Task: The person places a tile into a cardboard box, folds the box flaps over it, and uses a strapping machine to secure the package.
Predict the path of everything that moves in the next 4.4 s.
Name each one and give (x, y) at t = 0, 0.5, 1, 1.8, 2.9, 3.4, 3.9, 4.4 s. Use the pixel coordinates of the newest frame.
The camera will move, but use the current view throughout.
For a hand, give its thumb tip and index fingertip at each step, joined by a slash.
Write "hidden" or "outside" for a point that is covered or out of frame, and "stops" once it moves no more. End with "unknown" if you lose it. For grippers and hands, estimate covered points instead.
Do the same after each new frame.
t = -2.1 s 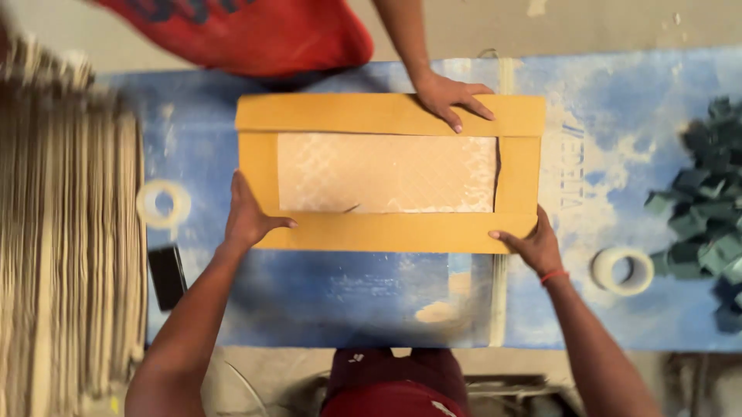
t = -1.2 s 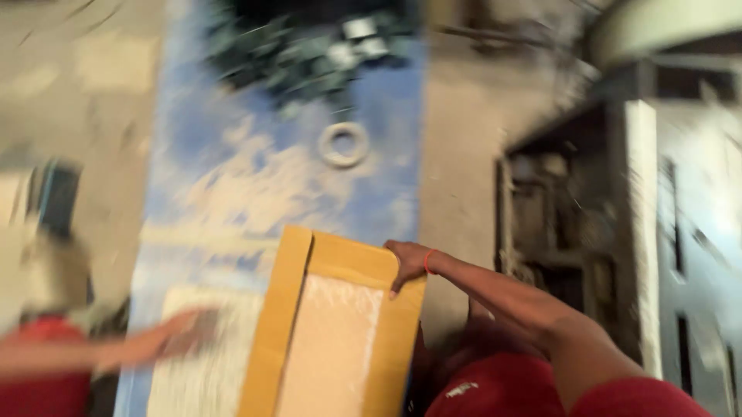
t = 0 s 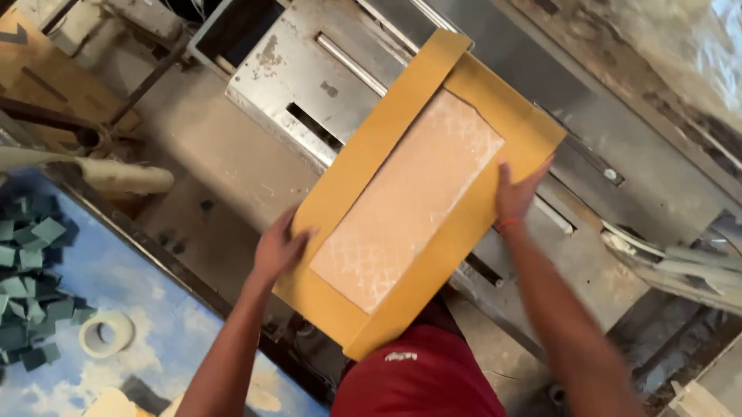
yellow cardboard tile box: (412, 199) (417, 208) (411, 211) (410, 212) (407, 201) (474, 116) (468, 106) (351, 192)
left hand: (315, 231)/(303, 204) (358, 201)/(332, 168) (359, 199)/(333, 167) (362, 198)/(333, 163) (300, 239)/(260, 241) (372, 147)/(322, 146) (339, 245)/(325, 236) (283, 335)/(285, 323)
right hand: (501, 162)/(553, 155) (465, 212)/(515, 204) (467, 210)/(516, 203) (469, 207)/(518, 202) (464, 220)/(507, 212) (539, 135)/(575, 131) (484, 176)/(506, 166) (262, 223)/(257, 197)

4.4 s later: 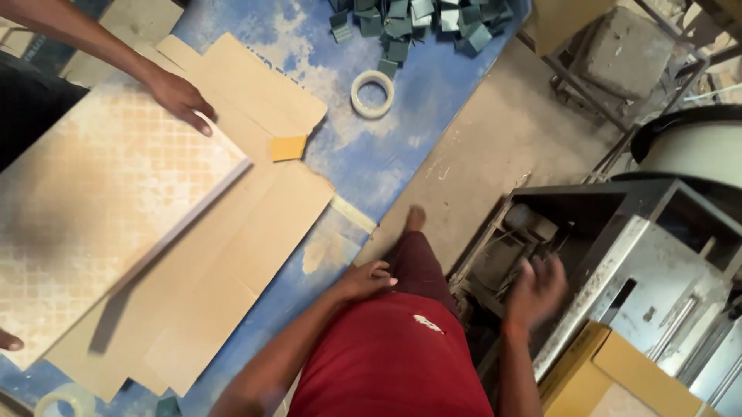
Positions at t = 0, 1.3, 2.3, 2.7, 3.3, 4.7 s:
green plastic corner protector: hidden (344, 64) (250, 303) (126, 345) (123, 345) (155, 333)
green plastic corner protector: hidden (451, 33) (321, 213) (315, 128) (316, 123) (304, 116)
left hand: (394, 280)/(386, 264) (337, 64)/(331, 58) (247, 311)/(245, 294) (120, 348)/(123, 349) (108, 352)/(116, 347) (142, 334)/(150, 329)
right hand: (526, 266)/(553, 260) (449, 50)/(458, 23) (326, 216)/(317, 201) (316, 141)/(303, 102) (323, 141)/(300, 109) (292, 105)/(301, 94)

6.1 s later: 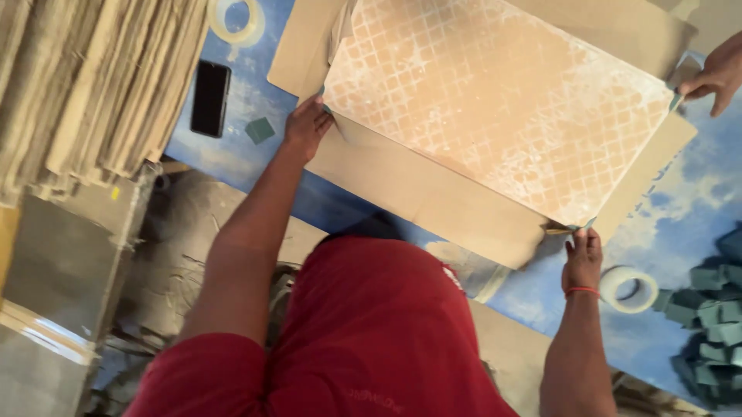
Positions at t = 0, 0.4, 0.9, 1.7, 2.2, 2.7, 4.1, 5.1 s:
yellow cardboard tile box: (487, 116) (487, 116) (487, 116) (487, 116) (500, 112) (506, 114) (521, 143) (533, 109)
stack of beige tiles: (496, 104) (497, 88) (490, 87) (468, 88) (475, 95) (475, 95) (475, 95) (478, 103)
green plastic corner protector: (325, 107) (326, 101) (319, 91) (297, 104) (314, 107) (319, 105) hidden hidden
left hand: (317, 99)/(322, 94) (322, 96)/(325, 92) (317, 89)/(319, 84) (296, 103)/(301, 98) (316, 105)/(299, 101) (319, 102)/(308, 100) (391, 123)/(329, 94) (357, 114)/(333, 37)
right hand: (581, 231)/(580, 225) (592, 231)/(587, 226) (590, 232)/(581, 219) (581, 228)/(572, 216) (574, 227)/(569, 226) (577, 224)/(603, 241) (554, 248)/(544, 224) (556, 203)/(612, 193)

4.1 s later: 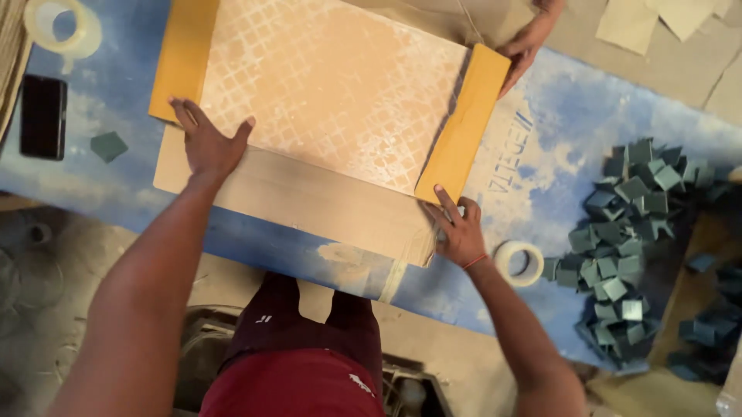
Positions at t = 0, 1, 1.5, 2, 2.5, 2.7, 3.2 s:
yellow cardboard tile box: (330, 104) (339, 75) (327, 79) (332, 188) (345, 414) outside outside
stack of beige tiles: (334, 90) (341, 96) (318, 107) (305, 164) (327, 321) outside outside
left hand: (252, 121)/(180, 97) (218, 117)/(175, 39) outside/(204, 6) (254, 22)/(262, 30) (371, 214)/(373, 211) (392, 300)/(389, 291) outside
right hand: (439, 228)/(422, 205) (430, 182)/(477, 166) (412, 182)/(443, 166) (384, 255)/(415, 246) outside outside outside

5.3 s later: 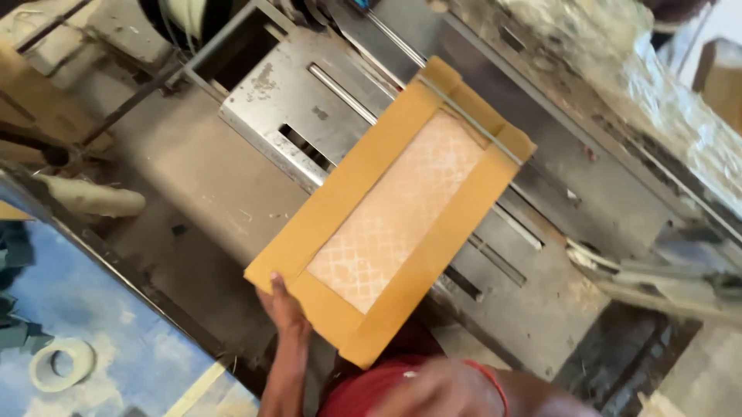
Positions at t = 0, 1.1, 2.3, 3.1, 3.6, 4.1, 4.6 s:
yellow cardboard tile box: (394, 212) (461, 148) hidden hidden hidden hidden hidden
stack of beige tiles: (394, 212) (461, 143) hidden hidden hidden hidden hidden
green plastic corner protector: hidden hidden hidden hidden outside (37, 413) outside
green plastic corner protector: hidden hidden hidden (52, 284) (52, 284) (24, 278) (109, 371)
left hand: (279, 271)/(269, 262) (359, 179)/(334, 166) (350, 282)/(351, 247) (12, 382)/(17, 389) outside outside/(32, 416) outside
right hand: (392, 365)/(435, 305) (423, 239)/(465, 223) unknown

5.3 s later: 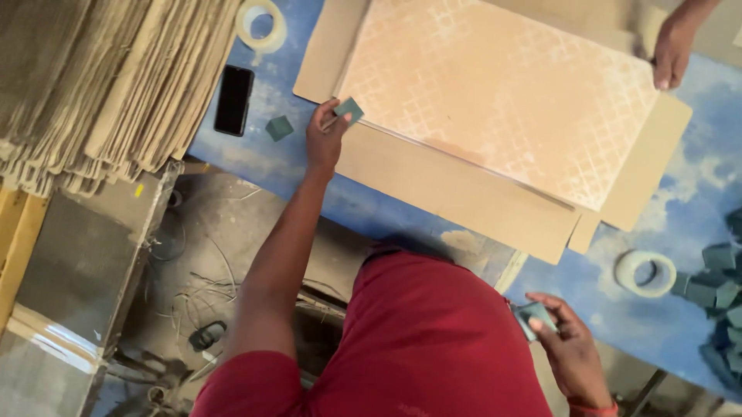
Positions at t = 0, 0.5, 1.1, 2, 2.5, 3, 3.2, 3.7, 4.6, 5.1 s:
yellow cardboard tile box: (493, 110) (493, 110) (493, 110) (499, 109) (509, 107) (513, 102) (517, 96) (520, 105) (487, 119) (485, 248)
stack of beige tiles: (499, 98) (499, 98) (499, 98) (499, 98) (499, 98) (499, 98) (499, 98) (499, 98) (490, 119) (486, 248)
green plastic corner protector: (533, 320) (562, 322) (585, 260) (587, 218) hidden hidden hidden hidden hidden hidden
left hand: (347, 117)/(338, 103) (340, 103)/(332, 106) (339, 117)/(336, 110) (344, 122)/(315, 119) (354, 117)/(355, 108) (416, 105)/(360, 105) (415, 108)/(365, 97) (404, 161)/(380, 110) (398, 11)/(387, 26) unknown
right hand: (534, 316)/(528, 295) (573, 301)/(568, 299) (594, 265)/(593, 265) (610, 226)/(636, 249) (609, 227)/(618, 223) (604, 224)/(610, 215) (605, 236)/(597, 213) (594, 215)/(608, 193) (583, 197)/(605, 181) (520, 315)/(541, 307)

